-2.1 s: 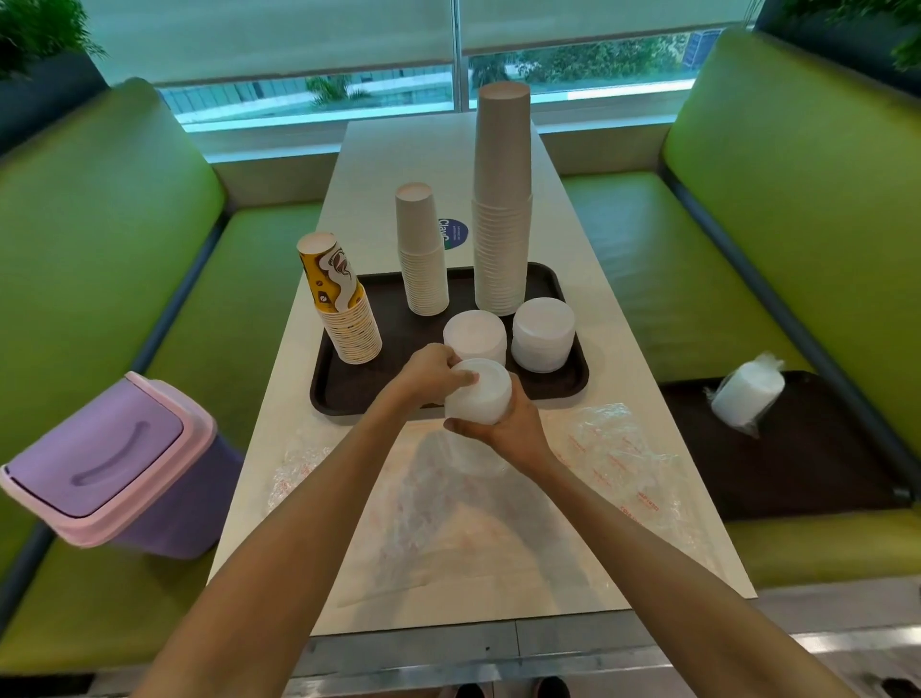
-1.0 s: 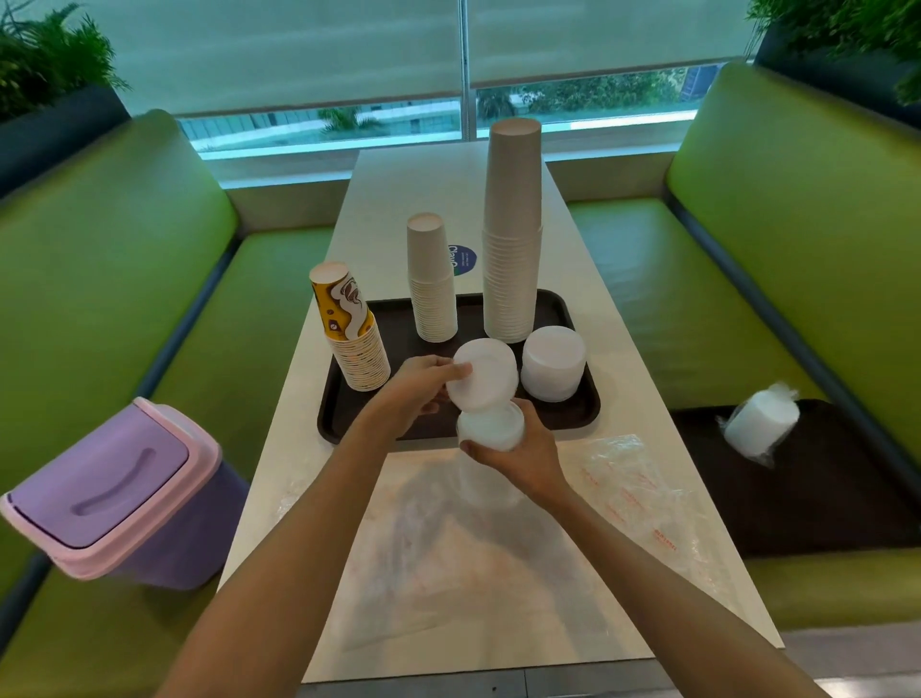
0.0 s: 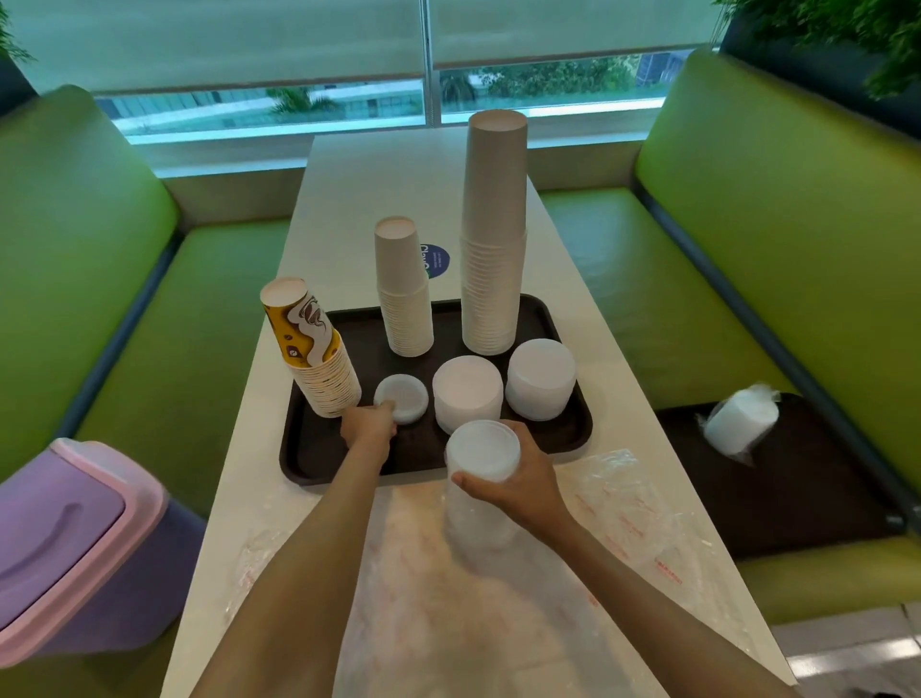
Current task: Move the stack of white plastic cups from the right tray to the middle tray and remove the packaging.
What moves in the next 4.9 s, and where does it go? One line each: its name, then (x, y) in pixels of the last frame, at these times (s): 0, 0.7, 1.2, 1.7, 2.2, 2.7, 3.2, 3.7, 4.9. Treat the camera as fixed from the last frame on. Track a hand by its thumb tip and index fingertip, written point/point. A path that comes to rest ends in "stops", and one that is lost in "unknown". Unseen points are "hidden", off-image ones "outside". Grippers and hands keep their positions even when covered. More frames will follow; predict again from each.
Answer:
stack of yellow printed paper cups: (311, 350) (313, 347) (320, 315) (327, 300) stops
white plastic lid: hidden hidden hidden hidden hidden (480, 448) (480, 452) (472, 431) (401, 396)
left hand: (388, 402)/(389, 414) (334, 407)/(315, 398) (341, 373)/(323, 361) (357, 367)/(348, 358) (453, 411)/(455, 413) (453, 418)/(450, 424) (475, 440)/(463, 419) (455, 402)/(453, 395) (380, 385)/(368, 385)

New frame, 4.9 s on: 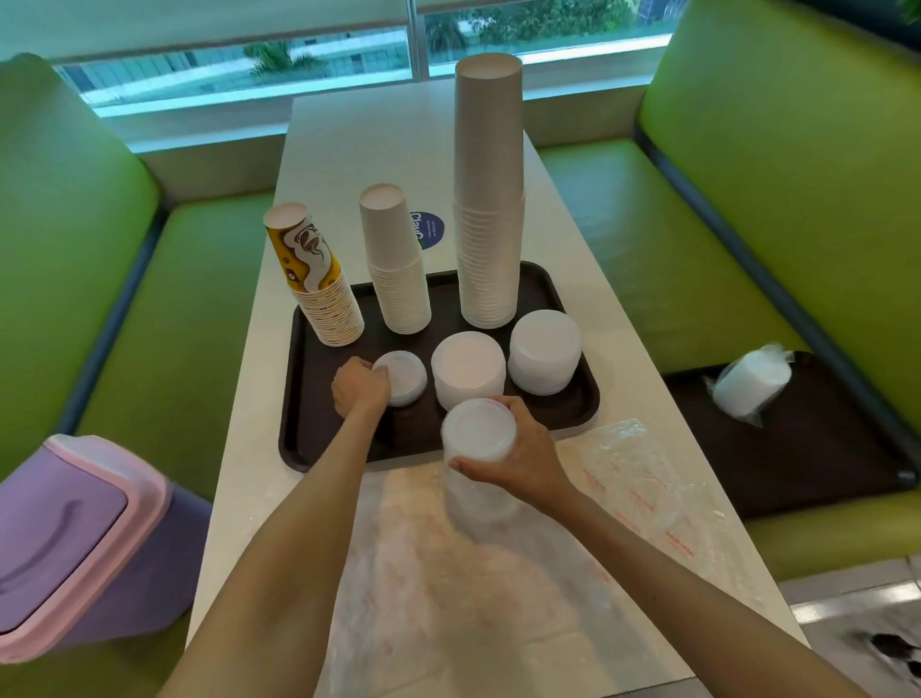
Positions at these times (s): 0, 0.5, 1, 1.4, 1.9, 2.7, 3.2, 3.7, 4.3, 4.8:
white plastic lid: hidden hidden hidden hidden hidden (482, 435) (483, 432) (483, 430) (376, 366) (395, 369)
left hand: (378, 365)/(365, 365) (420, 375)/(383, 348) (396, 370)/(404, 363) (425, 421)/(449, 416) (427, 441)/(465, 438) (473, 424)/(464, 402) (477, 418)/(460, 399) (469, 407)/(460, 394) (361, 361)/(355, 355) (376, 356)/(369, 350)
right hand: (448, 459)/(485, 400) (450, 459)/(486, 400) (450, 463)/(486, 396) (444, 470)/(483, 395) (453, 478)/(489, 412) (452, 467)/(487, 403) (452, 465)/(488, 404) (453, 468)/(490, 403) stops

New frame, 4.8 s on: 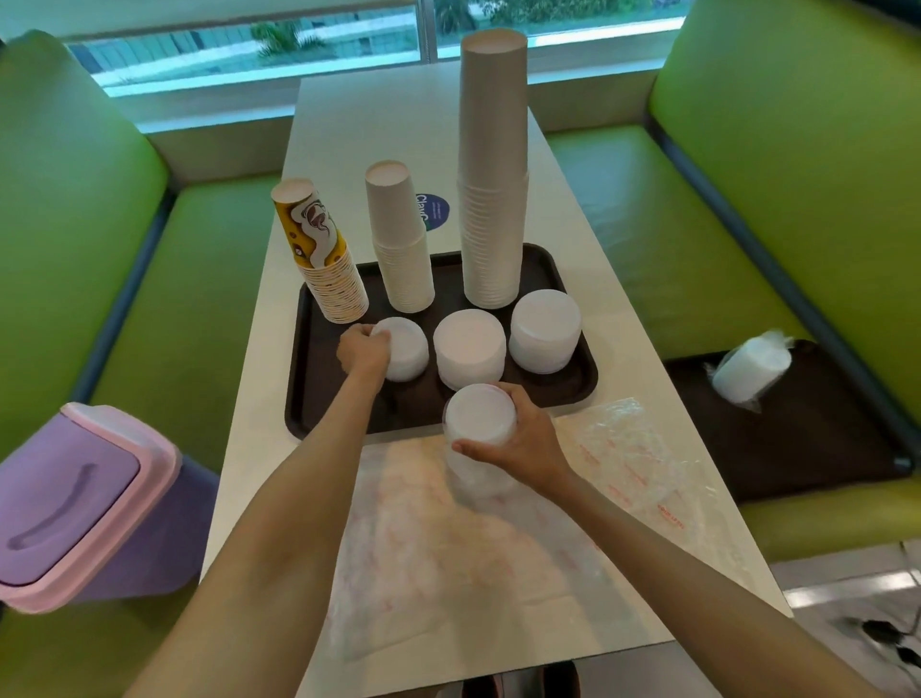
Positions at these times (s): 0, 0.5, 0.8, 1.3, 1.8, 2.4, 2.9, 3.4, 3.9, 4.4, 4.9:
left hand: (380, 333)/(374, 327) (422, 357)/(398, 312) (421, 366)/(407, 314) (420, 381)/(401, 316) (431, 376)/(434, 370) (435, 399)/(448, 399) (444, 411)/(451, 409) (460, 410)/(425, 396) (474, 413)/(462, 392) (474, 413)/(460, 401) (472, 411)/(462, 401)
right hand: (452, 443)/(487, 387) (452, 443)/(485, 386) (453, 442)/(486, 384) (453, 444)/(485, 388) (453, 452)/(490, 388) (450, 459)/(506, 377) (453, 468)/(505, 391) (459, 485)/(505, 400) (459, 481)/(496, 402) (454, 465)/(500, 386) (453, 459)/(488, 397)

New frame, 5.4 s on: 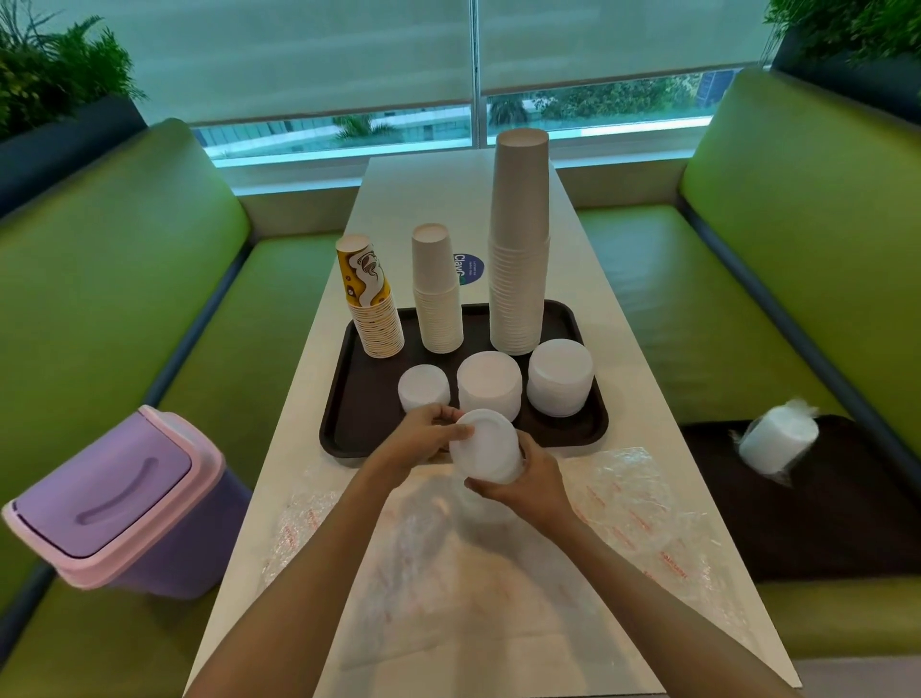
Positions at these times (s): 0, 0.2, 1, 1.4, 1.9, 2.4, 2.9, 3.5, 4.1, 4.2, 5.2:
white plastic lid: (482, 439) (472, 427) (424, 379) stops
white plastic lid: hidden hidden hidden hidden hidden hidden hidden hidden (491, 463) (489, 463) (442, 405)
left hand: (472, 426)/(468, 420) (461, 417)/(460, 412) (409, 374)/(400, 379) (443, 392)/(412, 349) (435, 377)/(397, 338) (462, 441)/(457, 424) (464, 447)/(448, 427) (458, 462)/(449, 453) (491, 456)/(480, 429) (489, 457)/(479, 434) (426, 390)/(422, 387)
right hand: (465, 480)/(498, 427) (463, 481)/(496, 428) (465, 480)/(498, 428) (466, 479)/(498, 428) (464, 480)/(500, 428) (465, 492)/(507, 421) (469, 491)/(520, 420) (467, 513)/(513, 441) (458, 499)/(504, 440) (460, 499)/(499, 440) (466, 498)/(495, 444)

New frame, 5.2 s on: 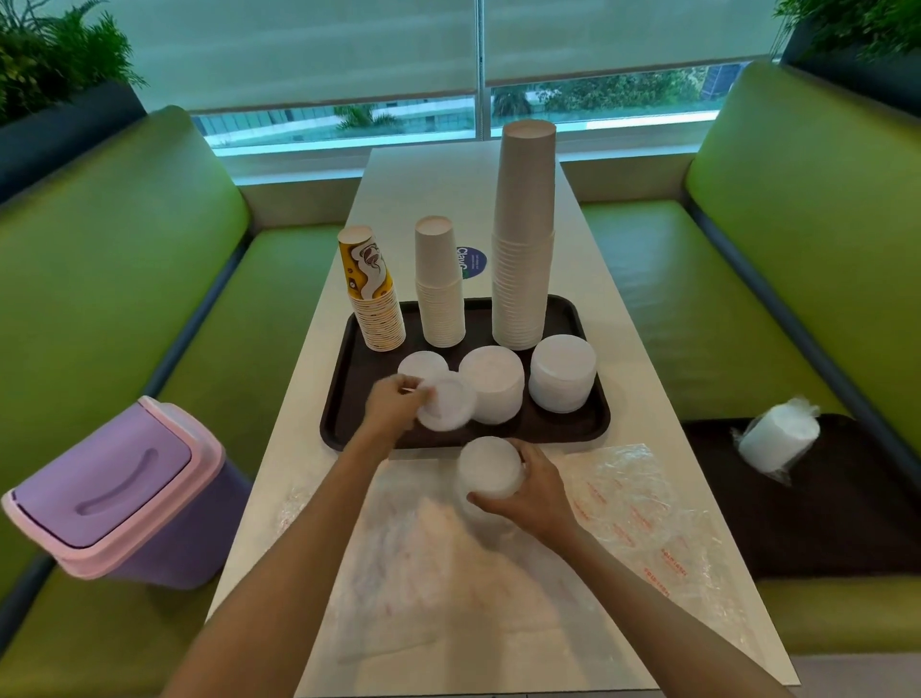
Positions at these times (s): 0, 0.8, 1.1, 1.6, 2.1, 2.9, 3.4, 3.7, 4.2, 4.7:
white plastic lid: (445, 400) (423, 366) stops
left hand: (428, 385)/(425, 382) (408, 358)/(397, 358) (433, 358)/(407, 336) (447, 383)/(411, 341) (445, 412)/(445, 403) (490, 471)/(458, 439) (486, 475)/(456, 433) (486, 462)/(482, 430) (494, 469)/(488, 442) (497, 461)/(497, 441)
right hand: (467, 493)/(497, 440) (468, 495)/(500, 442) (467, 494)/(498, 440) (468, 494)/(500, 440) (468, 500)/(501, 439) (468, 506)/(517, 439) (469, 502)/(504, 445) stops

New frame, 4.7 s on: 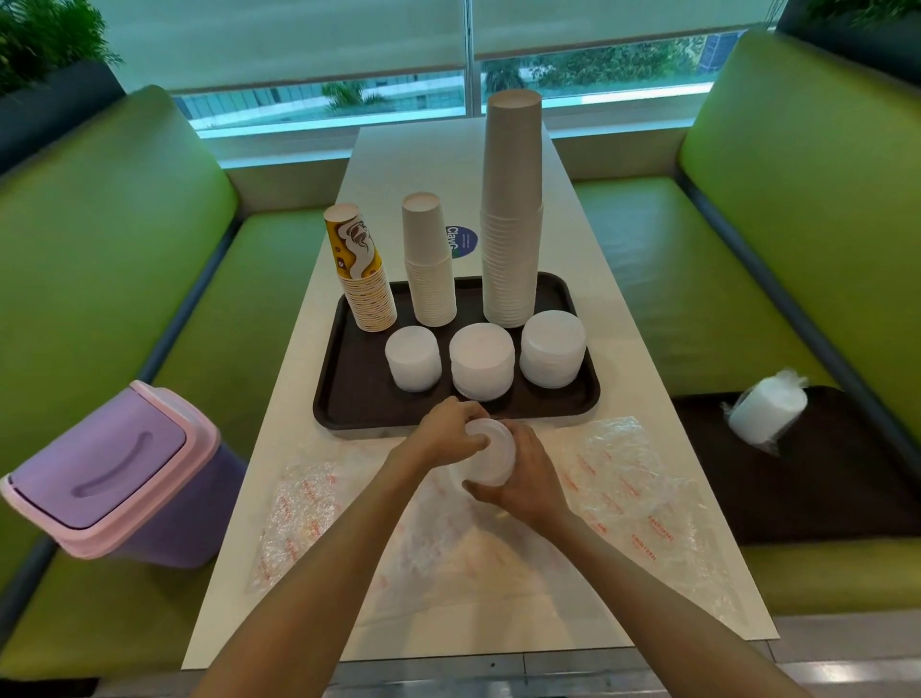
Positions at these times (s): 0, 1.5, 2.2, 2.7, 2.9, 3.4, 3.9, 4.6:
stack of translucent white plastic lids: (485, 459) (480, 461) (483, 460) (483, 460) (483, 455) (482, 454) (480, 442) (468, 427)
white plastic lid: (484, 449) (395, 333) (412, 340) stops
left hand: (488, 436)/(489, 417) (383, 327)/(370, 326) (416, 323)/(385, 306) (436, 344)/(391, 307) (412, 352)/(387, 338) (466, 441)/(428, 442) (483, 437)/(445, 422) (479, 418)/(450, 380)
right hand: (459, 480)/(493, 422) (459, 483)/(493, 427) (459, 483)/(492, 426) (456, 483)/(491, 426) (456, 482)/(493, 419) (493, 439)/(521, 426) (489, 434)/(508, 425) (483, 380)/(493, 408)

